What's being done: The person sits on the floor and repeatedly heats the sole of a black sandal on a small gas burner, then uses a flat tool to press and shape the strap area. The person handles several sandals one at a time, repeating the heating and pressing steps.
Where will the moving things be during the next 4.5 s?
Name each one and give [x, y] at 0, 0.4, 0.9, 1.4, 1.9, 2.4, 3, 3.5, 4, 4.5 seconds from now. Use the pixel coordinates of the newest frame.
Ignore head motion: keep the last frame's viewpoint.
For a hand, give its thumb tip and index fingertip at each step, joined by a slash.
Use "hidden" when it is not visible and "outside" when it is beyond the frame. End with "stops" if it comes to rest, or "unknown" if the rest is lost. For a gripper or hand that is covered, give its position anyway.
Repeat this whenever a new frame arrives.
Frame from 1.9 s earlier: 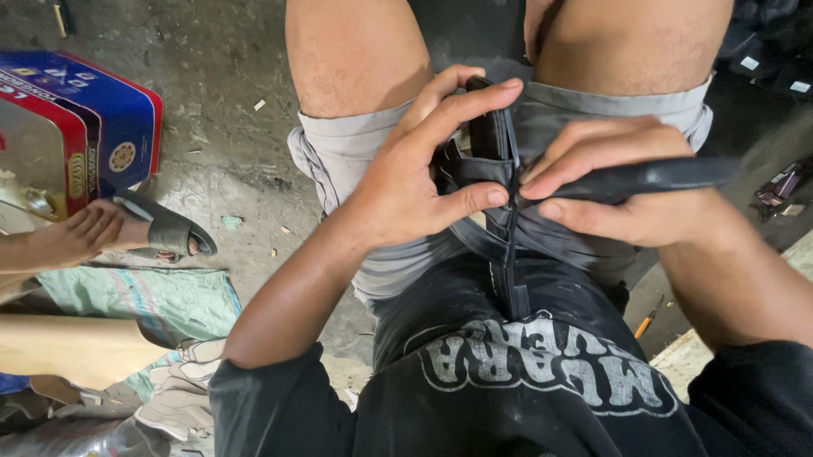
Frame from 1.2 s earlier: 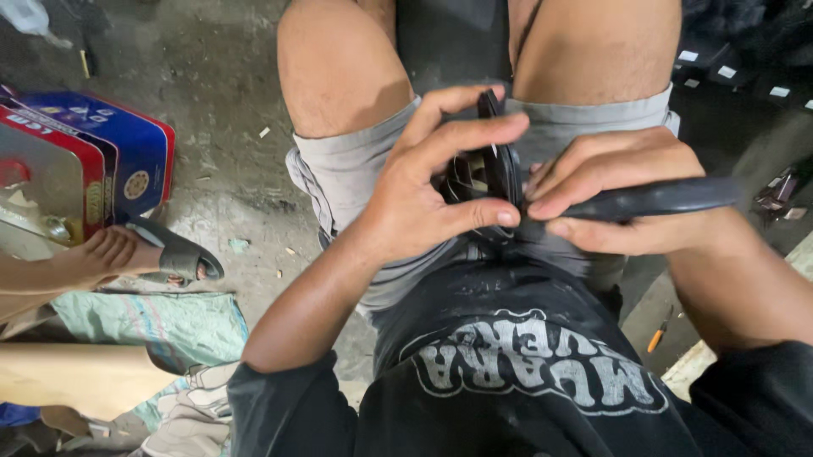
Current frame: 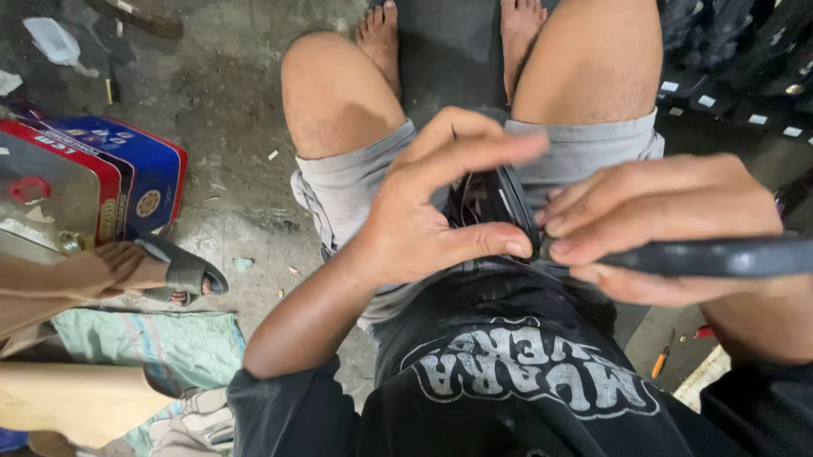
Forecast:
black-handled hammer: [667, 258] [607, 258] [593, 265] [588, 261] [591, 274] [597, 271] [587, 260] [607, 262] [591, 278] [581, 271]
black strappy sandal with sole: [498, 203] [489, 213] [493, 233] [491, 242] [486, 235] [481, 220] [485, 207] [500, 213] [480, 195] [483, 211]
left hand: [516, 257]/[522, 159] [508, 260]/[524, 171] [507, 265]/[525, 206] [504, 263]/[525, 221] [507, 273]/[528, 235] [509, 289]/[529, 224] [499, 284]/[503, 192] [520, 256]/[526, 180] [491, 276]/[481, 149] [500, 295]/[507, 191]
right hand: [579, 266]/[575, 244] [551, 265]/[544, 250] [541, 269]/[535, 256] [536, 271]/[530, 259] [542, 280]/[536, 267] [549, 290]/[540, 276] [540, 287]/[528, 273] [533, 259]/[541, 228] [546, 298]/[538, 268] [528, 298]/[522, 281]

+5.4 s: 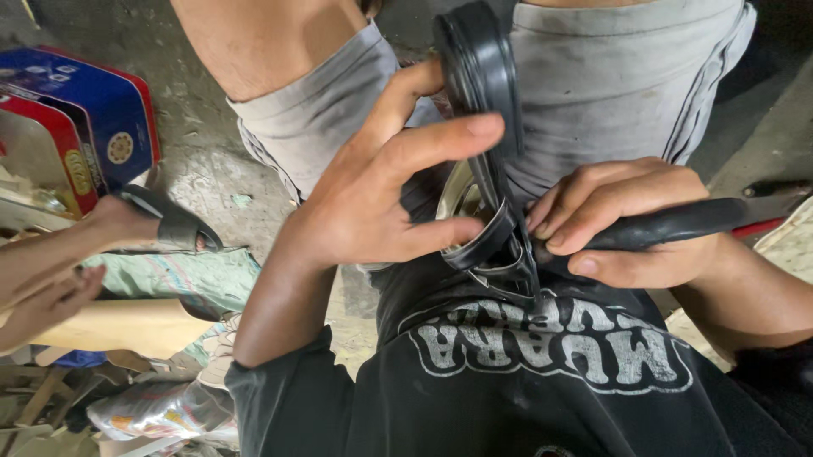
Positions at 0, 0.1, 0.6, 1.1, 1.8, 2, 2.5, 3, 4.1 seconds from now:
black-handled hammer: [635, 231] [635, 229] [643, 225] [638, 208] [629, 201] [651, 199] [624, 199] [601, 200] [598, 180]
black strappy sandal with sole: [490, 171] [493, 168] [521, 171] [539, 178] [540, 185] [555, 187] [698, 57] hidden outside
left hand: [471, 229]/[480, 135] [490, 239]/[489, 141] [500, 236]/[476, 143] [486, 228]/[484, 141] [491, 212]/[474, 96] [495, 208]/[480, 79] [679, 217]/outside [452, 78]/[492, 26] outside
right hand: [578, 263]/[566, 246] [573, 263]/[562, 247] [564, 267]/[548, 251] [562, 249]/[545, 232] [546, 223]/[543, 203] [566, 219]/[547, 196] [719, 183]/[680, 85] [515, 196]/[505, 143] outside

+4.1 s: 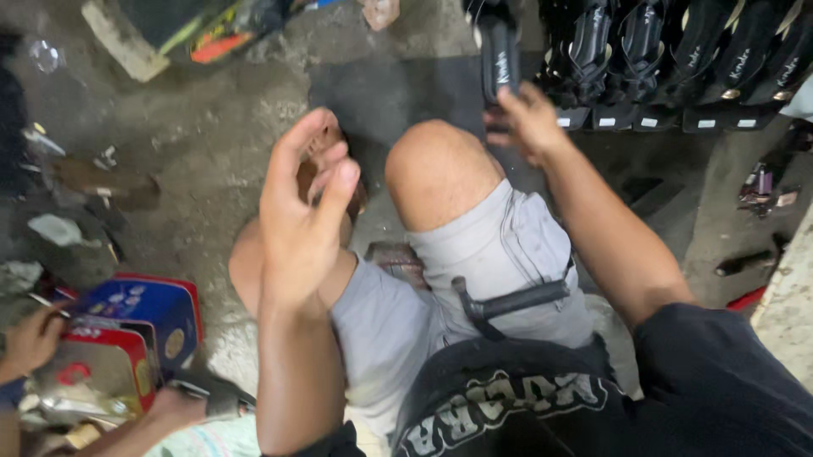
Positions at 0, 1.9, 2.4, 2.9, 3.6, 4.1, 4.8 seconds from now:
black strappy sandal with sole: [495, 51] [554, 39] stops
left hand: [348, 171]/[319, 122] [352, 172]/[314, 123] [477, 398]/[500, 393] outside outside outside outside
right hand: [502, 97]/[507, 94] [626, 25]/[641, 19] unknown

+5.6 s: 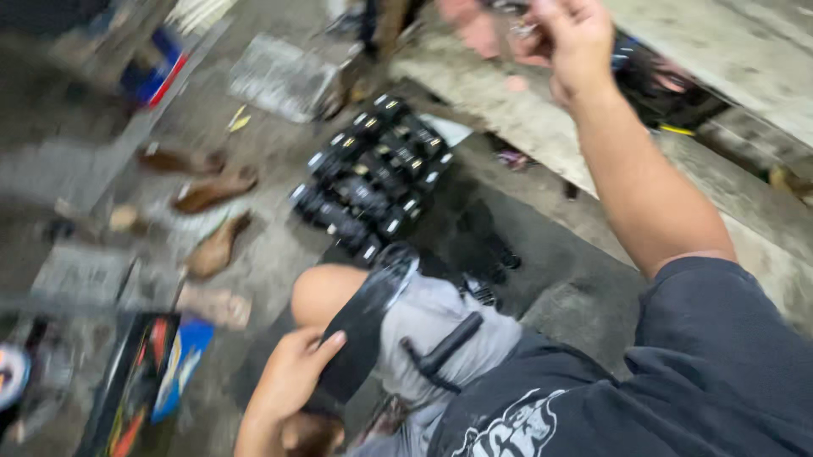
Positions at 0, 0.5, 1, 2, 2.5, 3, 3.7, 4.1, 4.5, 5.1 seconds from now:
black rubber sole: [362, 324] [356, 271] [356, 271] [356, 271] [356, 271] [356, 271] [356, 271] [356, 271] [378, 259] [411, 167]
black sandal upper with tan underside: hidden hidden hidden [41, 332] [13, 322] outside [120, 320] [160, 346] [206, 356] [321, 430]
right hand: [542, 5]/[537, 11] outside [746, 60]/[750, 46] [144, 319]/[78, 297] unknown

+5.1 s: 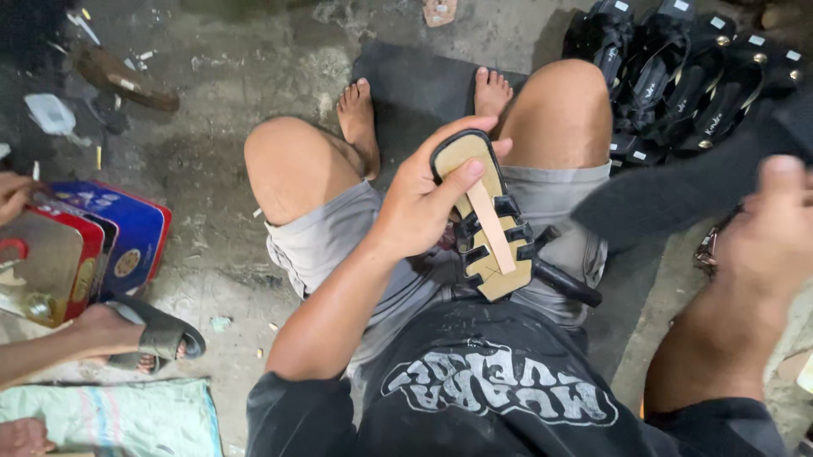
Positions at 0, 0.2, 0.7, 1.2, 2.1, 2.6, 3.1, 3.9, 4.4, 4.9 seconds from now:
black rubber sole: [692, 184] [716, 167] [517, 268] [510, 270] [490, 226] [519, 236] [516, 224] [499, 245] [496, 248] [488, 265]
black sandal upper with tan underside: [484, 216] [473, 217] [454, 228] [467, 238] [493, 174] [503, 187] [503, 176] [483, 217] [499, 212] [504, 227]
left hand: [480, 162]/[489, 118] [469, 178]/[475, 136] [390, 199]/[479, 155] [458, 222]/[481, 162] [409, 189]/[403, 142] [486, 260]/[480, 251] [488, 247]/[475, 220] [492, 241]/[497, 192] [484, 226]/[489, 201] [497, 247]/[493, 226]
right hand: [779, 172]/[782, 173] [699, 207]/[719, 170] [509, 229]/[514, 185] [501, 232]/[510, 189] [549, 254]/[563, 231] [539, 208]/[562, 185] [555, 162]/[566, 147] [534, 223]/[542, 206] [544, 211]/[554, 195] [557, 233]/[583, 201]

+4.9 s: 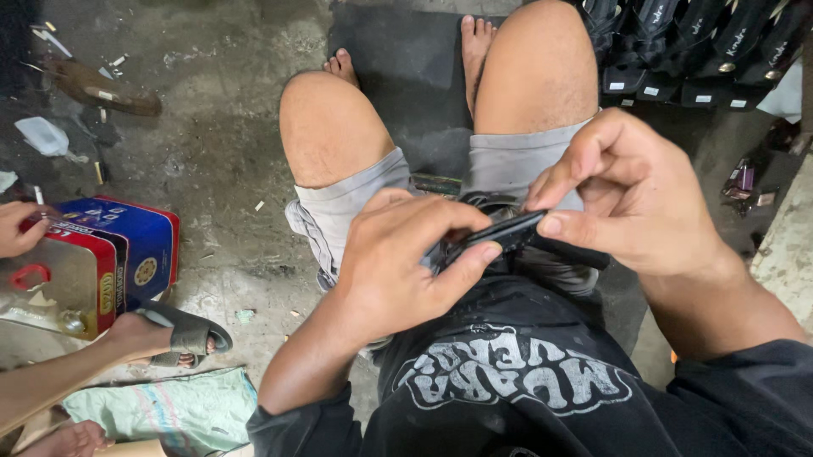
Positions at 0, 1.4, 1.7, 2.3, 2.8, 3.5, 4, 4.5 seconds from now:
black rubber sole: [493, 241] [503, 165] [507, 163] [506, 168] [504, 165] [504, 168] [516, 166] [688, 270]
black sandal upper with tan underside: [489, 222] [505, 153] [508, 152] [507, 157] [506, 154] [506, 158] [518, 155] [691, 247]
left hand: [481, 247]/[474, 225] [533, 177]/[529, 161] [528, 174]/[524, 161] [528, 180]/[520, 167] [541, 186]/[534, 173] [549, 181]/[543, 166] [546, 178]/[537, 169] [627, 268]/[625, 229]
right hand: [550, 219]/[578, 180] [546, 182]/[554, 147] [564, 183]/[564, 149] [580, 187]/[568, 155] [583, 171]/[576, 159] [562, 188]/[571, 158] [599, 183]/[585, 149] [778, 316]/[796, 247]

